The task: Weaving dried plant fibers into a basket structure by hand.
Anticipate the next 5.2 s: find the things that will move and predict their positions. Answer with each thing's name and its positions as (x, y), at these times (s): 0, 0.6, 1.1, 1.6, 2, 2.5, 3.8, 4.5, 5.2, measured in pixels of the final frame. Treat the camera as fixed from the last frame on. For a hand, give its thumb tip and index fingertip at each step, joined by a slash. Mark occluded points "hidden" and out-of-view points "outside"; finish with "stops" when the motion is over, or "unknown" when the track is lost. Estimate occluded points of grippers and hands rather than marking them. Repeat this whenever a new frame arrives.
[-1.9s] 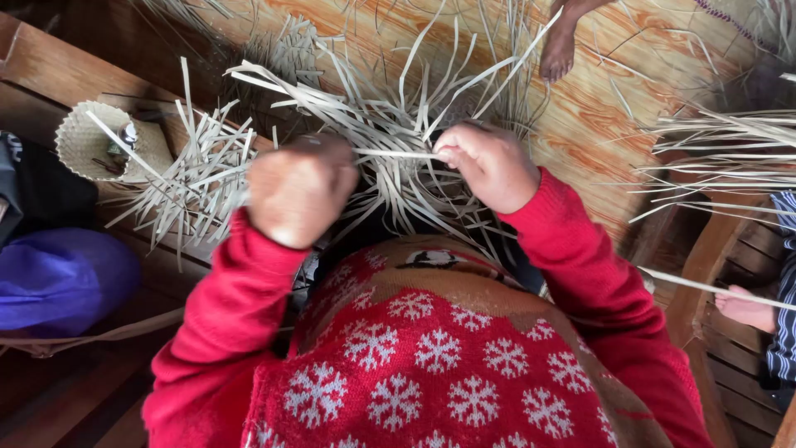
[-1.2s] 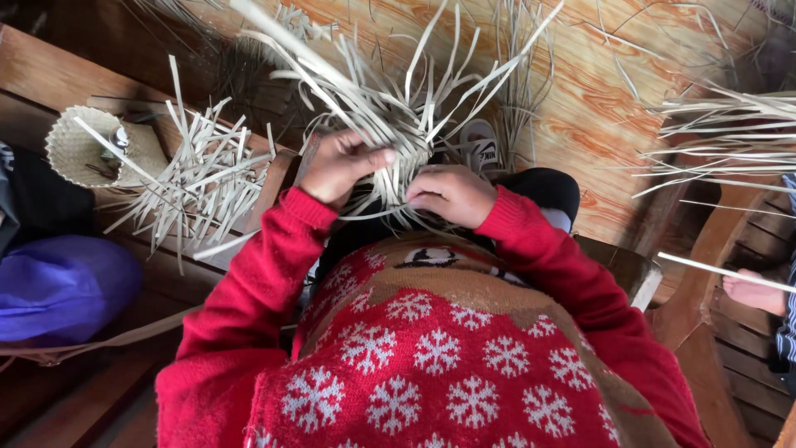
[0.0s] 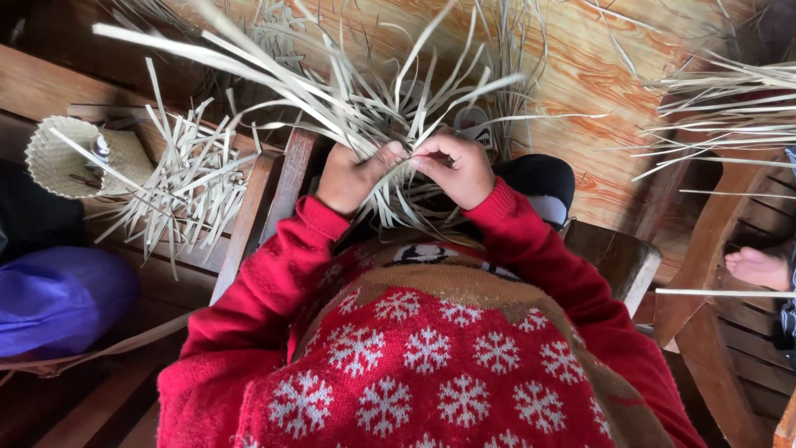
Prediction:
left hand: (405, 149)/(400, 145) (397, 166)/(392, 154) (402, 173)/(396, 152) (387, 182)/(387, 167) (380, 188)/(381, 176) (378, 181)/(385, 169) (399, 192)/(394, 194) (389, 191)/(393, 183) (401, 186)/(396, 176)
right hand: (411, 160)/(413, 156) (406, 164)/(412, 159) (409, 170)/(407, 165) (407, 171)/(400, 158) (400, 176)/(401, 167) (402, 179)/(396, 145) (406, 179)/(400, 151) stops

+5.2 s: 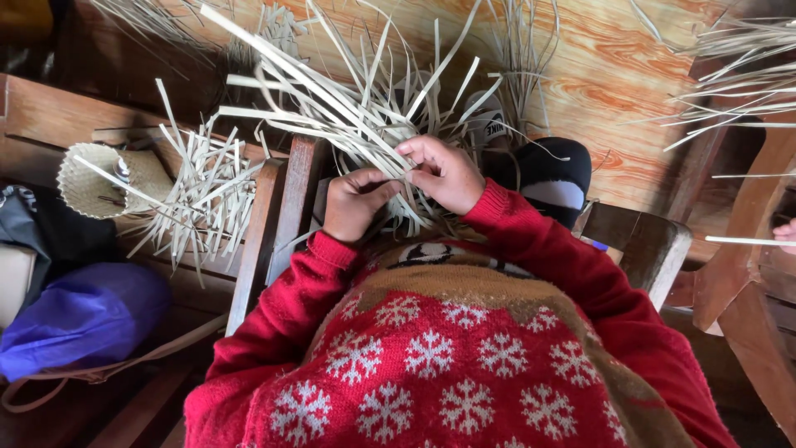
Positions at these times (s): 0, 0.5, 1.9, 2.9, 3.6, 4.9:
partly woven fiber basket with loose strands: (393, 144) (383, 119) (414, 111) (411, 110) (414, 113) (415, 115)
left hand: (405, 183)/(398, 173) (398, 144)/(397, 143) (411, 153)/(411, 145) (399, 149)/(403, 146) (410, 154)/(410, 151) (405, 153)/(409, 154)
right hand: (410, 173)/(401, 149) (411, 135)/(400, 101) (418, 150)/(426, 150) (412, 163)/(417, 164) (439, 138)/(444, 149) (418, 171)/(438, 170)

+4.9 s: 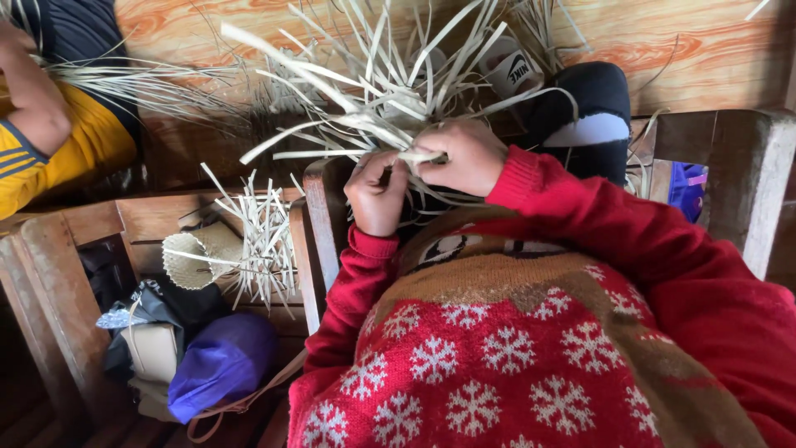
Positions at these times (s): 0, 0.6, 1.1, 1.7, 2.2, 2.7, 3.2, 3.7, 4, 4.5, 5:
left hand: (401, 157)/(404, 157) (405, 158)/(407, 166) (400, 154)/(401, 162) (409, 165)/(403, 169) (410, 162)/(409, 163) (415, 167)/(408, 170) (407, 165)/(401, 162) (410, 159)/(409, 159) (412, 160)/(409, 156) (400, 159)/(398, 157) (392, 155)/(388, 155)
right hand: (418, 170)/(437, 162) (412, 133)/(418, 139) (413, 147)/(423, 158) (412, 177)/(408, 165) (407, 140)/(410, 140) (409, 153)/(414, 152) (430, 182)/(430, 177) (420, 154)/(425, 150) (413, 146)/(426, 142) (418, 160)/(425, 155) (413, 166)/(410, 168)

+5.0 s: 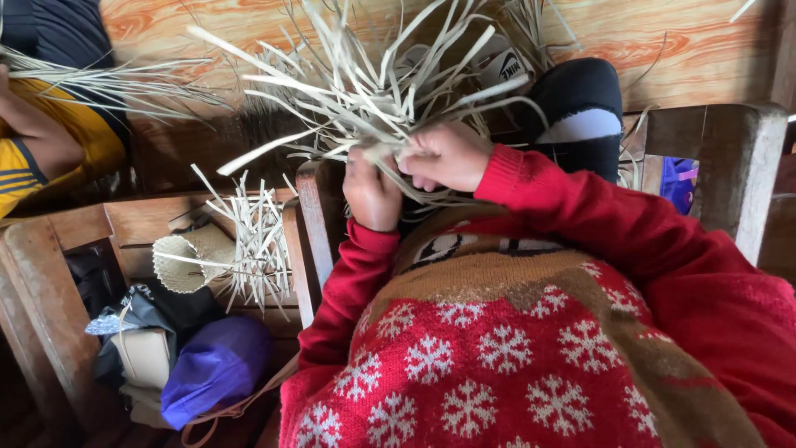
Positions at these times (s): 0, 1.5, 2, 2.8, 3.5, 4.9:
left hand: (385, 153)/(380, 153) (391, 151)/(393, 152) (393, 148)/(392, 152) (391, 150)/(386, 151) (397, 155)/(398, 145) (391, 156)/(388, 157)
right hand: (406, 163)/(403, 166) (409, 178)/(416, 159) (403, 138)/(410, 124) (399, 168)/(407, 168) (404, 142)/(407, 139) (397, 150)/(401, 150)

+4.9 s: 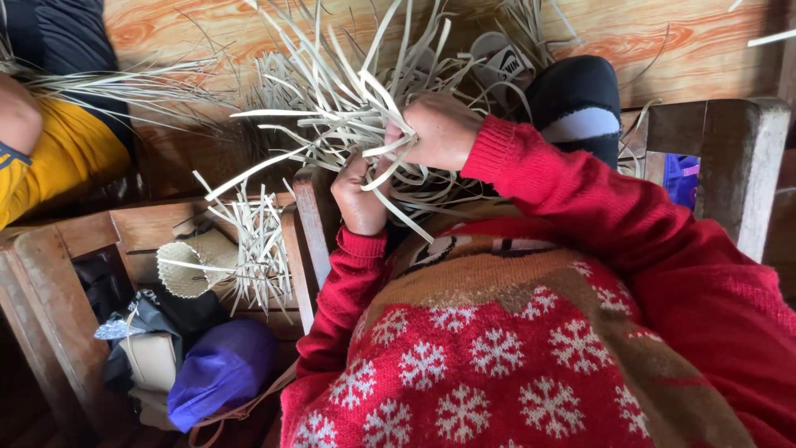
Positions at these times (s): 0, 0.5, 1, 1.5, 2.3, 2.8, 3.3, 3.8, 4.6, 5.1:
right hand: (394, 152)/(398, 153) (389, 147)/(404, 147) (386, 165)/(402, 158) (400, 179)/(414, 162) (393, 155)/(403, 152) (397, 171)/(411, 171) (398, 133)/(388, 120) (401, 140)/(412, 150) (383, 145)/(387, 137) (396, 178)/(406, 159)

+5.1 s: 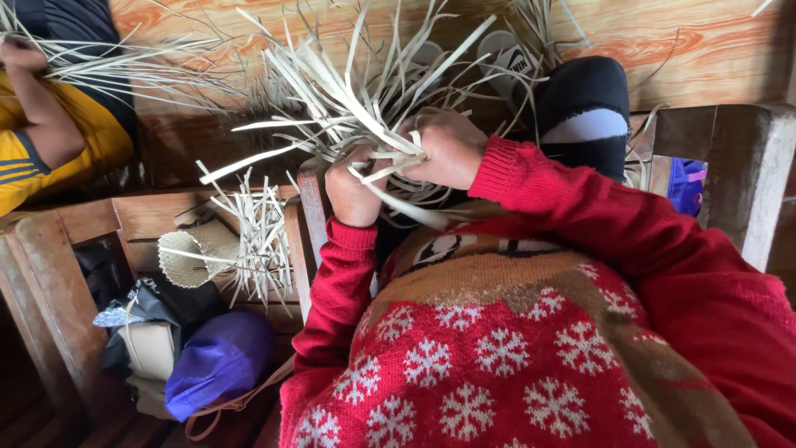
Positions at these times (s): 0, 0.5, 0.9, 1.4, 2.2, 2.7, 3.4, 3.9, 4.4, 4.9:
partly woven fiber basket with loose strands: (363, 129) (363, 127) (368, 125) (358, 131) (364, 131) (369, 127) (360, 131) (371, 126) (373, 153) (373, 156)
left hand: (382, 151)/(381, 157) (380, 154)/(381, 146) (387, 153)/(386, 157) (386, 151)/(384, 149) (394, 154)/(389, 150) (394, 150)/(389, 153) (393, 142)/(391, 138) (381, 127)/(380, 115) (129, 125)/(154, 120) (357, 162)/(360, 170)
right hand: (399, 174)/(409, 155) (399, 125)/(390, 120) (397, 157)/(418, 156) (409, 141)/(413, 138) (404, 152)/(407, 150) (413, 153)/(426, 137) (419, 145)/(415, 73) (420, 163)/(422, 166) (441, 187)/(443, 187) (434, 187)/(423, 176)

